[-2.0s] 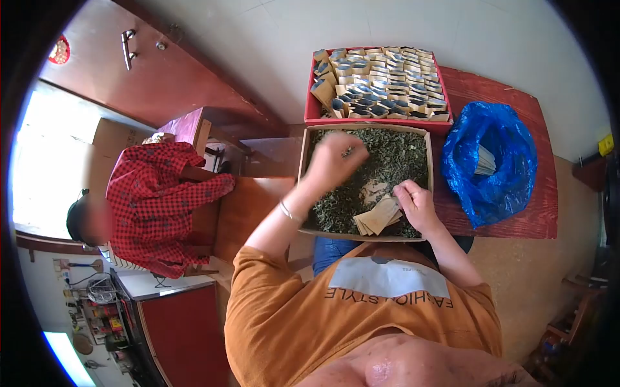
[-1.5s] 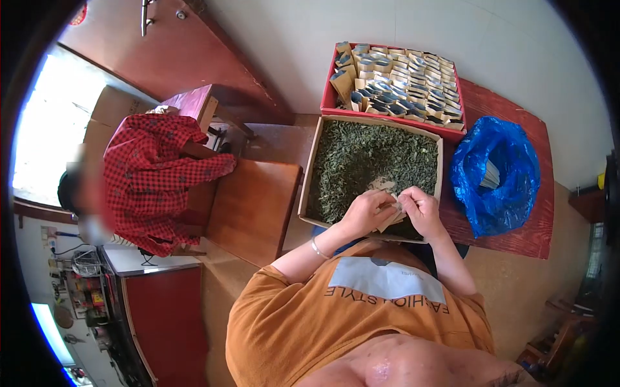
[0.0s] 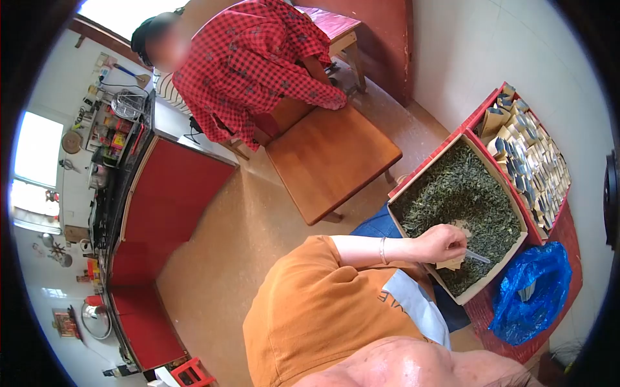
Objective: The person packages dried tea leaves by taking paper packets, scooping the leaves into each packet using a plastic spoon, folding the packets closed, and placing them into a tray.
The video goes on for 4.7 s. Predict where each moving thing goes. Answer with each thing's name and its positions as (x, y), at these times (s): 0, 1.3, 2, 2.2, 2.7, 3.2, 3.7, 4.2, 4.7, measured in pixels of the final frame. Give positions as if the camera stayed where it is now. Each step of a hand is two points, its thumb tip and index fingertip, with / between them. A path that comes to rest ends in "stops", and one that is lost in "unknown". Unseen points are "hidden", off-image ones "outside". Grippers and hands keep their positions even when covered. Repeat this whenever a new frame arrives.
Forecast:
clear plastic spoon: (474, 255) (470, 253) (484, 263) (481, 265) hidden hidden hidden hidden hidden
left hand: (462, 254)/(461, 248) (460, 252)/(459, 251) (447, 268)/(458, 250) (442, 267)/(458, 247) (437, 256)/(450, 239) (446, 256)/(461, 243) (455, 246)/(460, 241) (436, 263)/(444, 248) (450, 244)/(448, 240)
right hand: (413, 296)/(414, 295) (462, 318)/(468, 310) (490, 268)/(490, 263) (484, 269)/(485, 267) (474, 267)/(477, 266) stops

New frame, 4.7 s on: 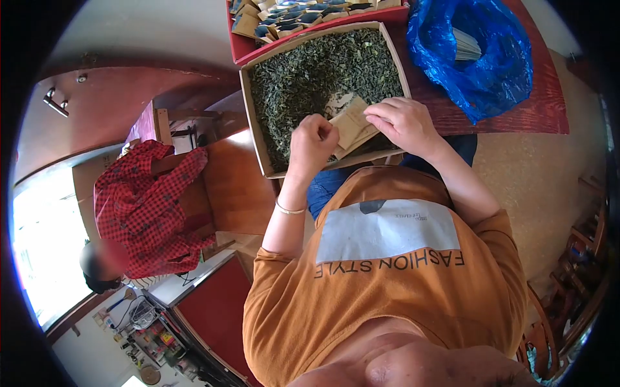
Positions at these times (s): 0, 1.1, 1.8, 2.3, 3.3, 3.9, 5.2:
clear plastic spoon: hidden hidden (374, 81) (358, 79) (362, 84) (377, 84) (368, 91)
brown paper packet: (350, 122) (353, 98) (333, 96) (329, 95) (342, 95) (342, 95) (346, 98)
left hand: (334, 130)/(328, 131) (341, 111)/(358, 86) (350, 113)/(338, 82) (344, 109)/(322, 78) (347, 110)/(328, 78) (353, 108)/(328, 81) (349, 114)/(337, 86)
right hand: (371, 120)/(372, 114) (370, 119)/(371, 114) (390, 76)/(381, 72) (373, 72)/(365, 68) (363, 75)/(357, 82) (360, 76)/(353, 83) (358, 89)/(356, 88)

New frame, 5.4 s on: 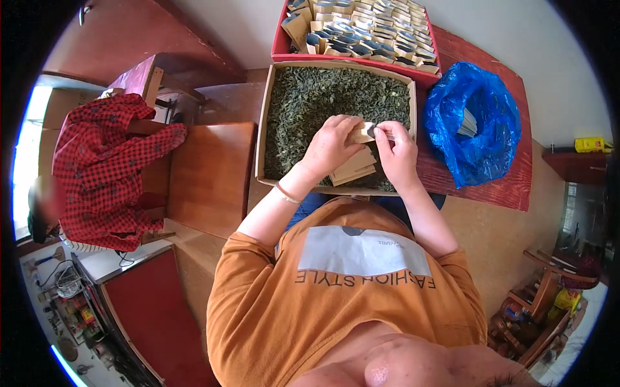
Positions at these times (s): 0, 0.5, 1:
clear plastic spoon: (387, 135) (376, 110) hidden
brown paper packet: (360, 133) (328, 89) (334, 89)
left hand: (359, 148)/(361, 120) (337, 103)/(321, 75) (341, 103)/(328, 77)
right hand: (378, 129)/(379, 126) (387, 112)/(383, 105) (329, 138)/(329, 141)

